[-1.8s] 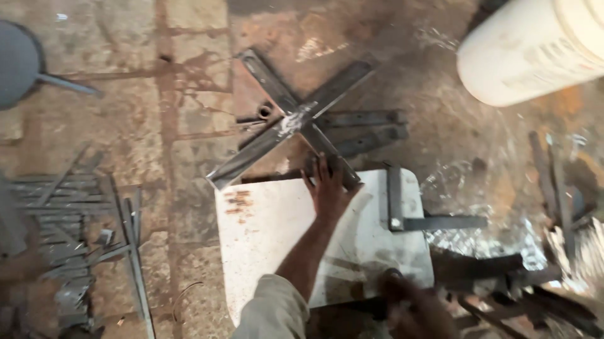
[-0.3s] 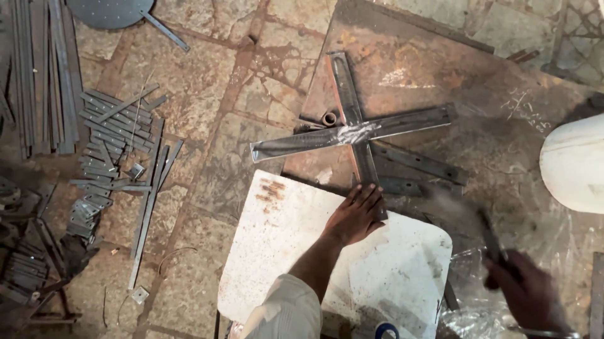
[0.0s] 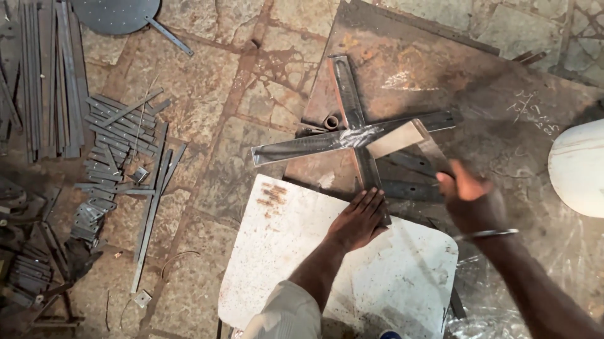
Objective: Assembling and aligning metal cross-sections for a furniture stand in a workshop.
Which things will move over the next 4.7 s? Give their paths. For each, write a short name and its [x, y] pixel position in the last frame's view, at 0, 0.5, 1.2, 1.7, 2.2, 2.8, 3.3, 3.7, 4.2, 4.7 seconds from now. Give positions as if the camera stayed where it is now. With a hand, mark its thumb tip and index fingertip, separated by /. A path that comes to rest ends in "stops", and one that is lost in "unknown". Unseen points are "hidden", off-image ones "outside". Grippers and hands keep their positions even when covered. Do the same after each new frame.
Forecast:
welded metal cross: [358, 137] [357, 135] [355, 134] [356, 134] [356, 133] [359, 134] [359, 132] [358, 135] [344, 146] [337, 186]
L-shaped steel try square: [425, 149] [498, 101] [579, 91] [483, 97] [407, 102] [408, 118] [440, 137] [466, 197] [465, 257] outside
left hand: [387, 229]/[385, 201] [386, 228]/[383, 200] [384, 227]/[383, 199] [386, 225]/[386, 199] [387, 225]/[387, 200] [392, 226]/[390, 201] [392, 224]/[392, 199] [386, 214]/[380, 186] [381, 197]/[349, 187] [358, 267]/[333, 236]
right hand: [441, 178]/[449, 171] [474, 145]/[486, 145] [502, 149]/[500, 151] [476, 133]/[491, 131] [413, 130]/[424, 128] [414, 148]/[422, 141] [443, 166]/[449, 167] [483, 232]/[493, 223] [450, 287]/[462, 259] outside

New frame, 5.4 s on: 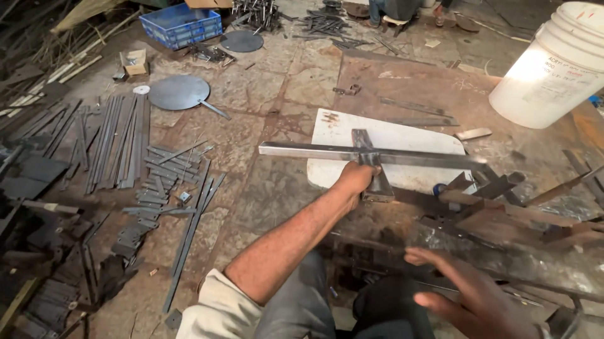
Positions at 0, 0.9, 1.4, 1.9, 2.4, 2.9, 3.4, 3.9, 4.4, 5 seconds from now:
welded metal cross: [368, 156] [378, 147] [383, 154] [383, 167] [356, 142] [346, 147] [352, 149] stops
left hand: [379, 166]/[377, 172] [377, 158]/[388, 169] [385, 173]/[388, 179] [325, 199]/[307, 195] [348, 188]/[333, 190] [337, 184]/[318, 175] [311, 157]/[295, 143] [307, 157]/[293, 143] [306, 156]/[294, 141] [326, 180]/[315, 172]
right hand: [418, 289]/[412, 251] [413, 194]/[404, 195] [423, 199]/[410, 201] [424, 215]/[430, 217] [398, 209]/[388, 206] [386, 258]/[381, 255] [390, 164]/[406, 154] [386, 162]/[405, 153] [386, 161]/[405, 152] [367, 174]/[386, 166]

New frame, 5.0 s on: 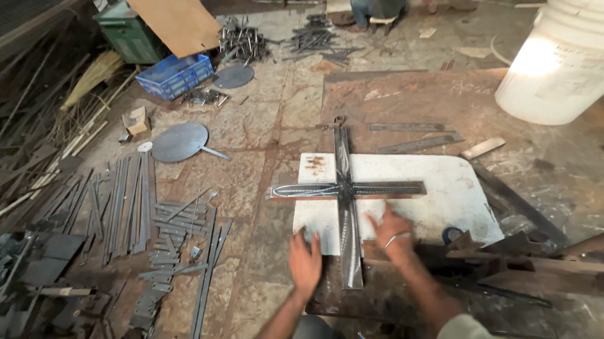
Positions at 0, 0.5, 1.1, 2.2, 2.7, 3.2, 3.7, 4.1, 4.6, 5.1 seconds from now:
welded metal cross: [345, 190] [346, 188] [343, 164] [389, 133] [385, 138] [372, 128] [373, 120] stops
L-shaped steel try square: [489, 178] [489, 178] [489, 178] [489, 178] [489, 178] [489, 178] [483, 168] [484, 166] [422, 109] [426, 52]
left hand: [316, 233]/[303, 224] [345, 256]/[349, 259] [349, 227]/[368, 238] [342, 169]/[339, 152] [335, 169]/[328, 154] [389, 167]/[375, 151] [424, 166]/[400, 148] [419, 165]/[398, 149] stops
right hand: [366, 215]/[388, 201] [342, 231]/[358, 210] [340, 209]/[363, 192] unknown

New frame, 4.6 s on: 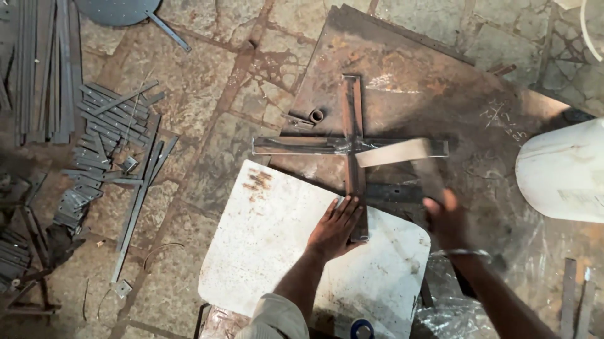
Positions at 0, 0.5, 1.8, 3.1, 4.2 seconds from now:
welded metal cross: [353, 147] [352, 147] [352, 146] [352, 154] [338, 230]
L-shaped steel try square: [427, 169] [482, 141] [545, 89] [451, 233] outside
left hand: [366, 243]/[360, 206] [363, 243]/[357, 205] [364, 246]/[359, 207] [369, 256]/[363, 212] [258, 261]/[256, 236]
right hand: [431, 202]/[436, 198] [442, 177]/[448, 184] [474, 140]/[482, 140] [459, 252]/[466, 253] outside

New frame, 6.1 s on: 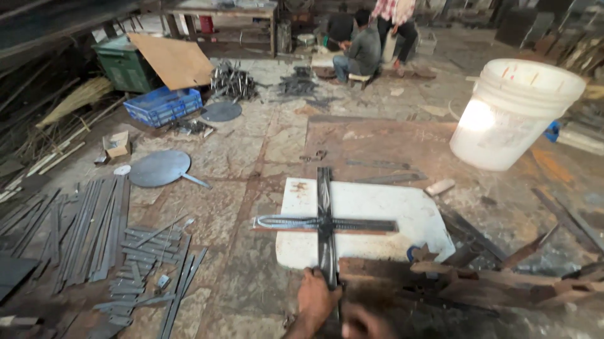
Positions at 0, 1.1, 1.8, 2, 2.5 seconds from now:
left hand: [342, 288]/[318, 274] [285, 234]/[271, 217] [290, 231]/[269, 216] [292, 225]/[275, 209] [289, 224]/[271, 208]
right hand: [350, 333]/[351, 318] [359, 234]/[374, 224] [358, 233]/[369, 221] [357, 234]/[370, 221] [357, 232]/[374, 222]

